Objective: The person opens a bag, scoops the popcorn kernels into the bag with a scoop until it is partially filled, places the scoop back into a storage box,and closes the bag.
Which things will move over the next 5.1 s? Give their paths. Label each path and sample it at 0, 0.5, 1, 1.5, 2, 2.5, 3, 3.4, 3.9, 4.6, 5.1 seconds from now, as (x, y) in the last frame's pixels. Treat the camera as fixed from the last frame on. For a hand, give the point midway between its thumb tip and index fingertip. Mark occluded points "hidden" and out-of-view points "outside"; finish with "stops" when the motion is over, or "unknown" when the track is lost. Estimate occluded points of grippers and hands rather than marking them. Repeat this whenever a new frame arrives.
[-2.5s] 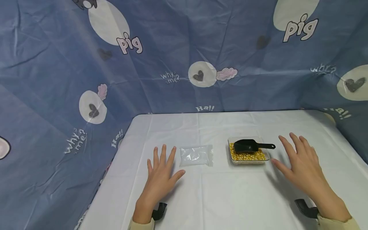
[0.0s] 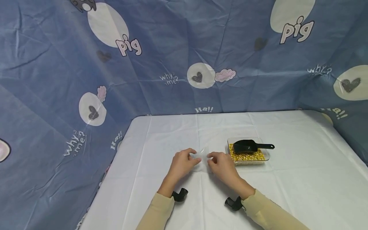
small clear plastic zip bag: (201, 158) (200, 159) (201, 156) (204, 152) (207, 150) (207, 149) (207, 149) (207, 151) (206, 157) stops
left hand: (194, 154) (193, 155) (191, 148) (200, 153) (200, 152) (200, 154) (200, 154) (202, 155) (200, 156) (199, 157) (195, 156)

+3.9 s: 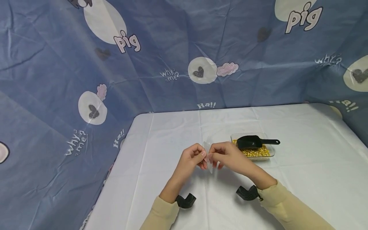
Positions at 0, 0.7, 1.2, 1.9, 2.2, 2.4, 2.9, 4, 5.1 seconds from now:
left hand: (203, 154) (201, 155) (197, 154) (192, 157) (189, 158) (187, 158) (200, 147) (208, 151) (210, 153)
right hand: (207, 158) (207, 158) (209, 155) (214, 153) (218, 152) (221, 150) (220, 150) (212, 151) (211, 155)

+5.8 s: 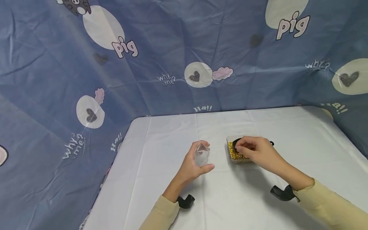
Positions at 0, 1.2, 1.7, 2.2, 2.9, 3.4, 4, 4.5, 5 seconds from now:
small clear plastic zip bag: (202, 155) (187, 149) stops
black plastic scoop: (238, 142) (247, 145) (248, 145) (250, 144) (261, 144) (270, 143) (271, 143) (263, 145) (259, 146)
left hand: (206, 154) (191, 146) (192, 147) stops
right hand: (233, 149) (255, 145) (254, 146) (254, 147) (263, 144) (272, 143) (273, 142) (267, 146) (261, 147)

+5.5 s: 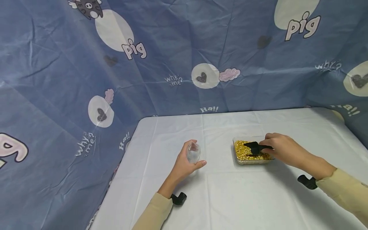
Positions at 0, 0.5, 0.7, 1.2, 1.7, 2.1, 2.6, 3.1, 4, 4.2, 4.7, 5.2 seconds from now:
small clear plastic zip bag: (194, 153) (193, 152) (193, 153) (194, 153) (195, 153) (195, 153) (196, 153) (197, 153) (199, 154) (200, 154) (200, 154) (203, 153)
black plastic scoop: (256, 148) (255, 148) (256, 149) (260, 149) (263, 148) (263, 148) (262, 146) (261, 143) (254, 136) (249, 135) (238, 135) (229, 140)
right hand: (258, 150) (255, 149) (256, 150) (260, 149) (265, 149) (266, 149) (265, 147) (265, 144) (257, 139) (253, 137) (242, 137) (233, 141)

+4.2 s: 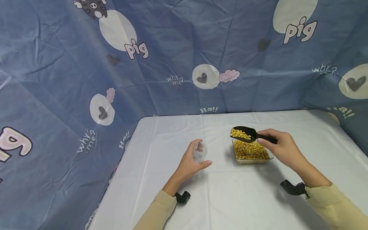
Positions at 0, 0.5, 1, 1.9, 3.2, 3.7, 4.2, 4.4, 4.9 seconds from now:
small clear plastic zip bag: (200, 153) (200, 153) (203, 152) (205, 155) (205, 159) stops
black plastic scoop: (248, 135) (238, 134) (228, 139) (223, 148) (218, 153) (215, 152) stops
left hand: (203, 150) (203, 150) (205, 150) (209, 151) (210, 155) stops
right hand: (252, 137) (242, 136) (232, 140) (226, 149) (221, 154) (217, 153) stops

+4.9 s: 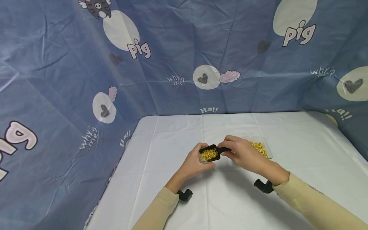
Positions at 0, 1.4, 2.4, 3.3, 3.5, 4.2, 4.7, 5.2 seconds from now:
black plastic scoop: (214, 152) (208, 144) (211, 146) (224, 141) (229, 140) (246, 145) (257, 147) (269, 146)
left hand: (209, 155) (204, 147) (202, 149) (200, 148) (199, 148) (196, 150) (198, 152) (199, 152)
right hand: (216, 152) (215, 142) (215, 146) (229, 142) (233, 141) (250, 147) (260, 149) (273, 146)

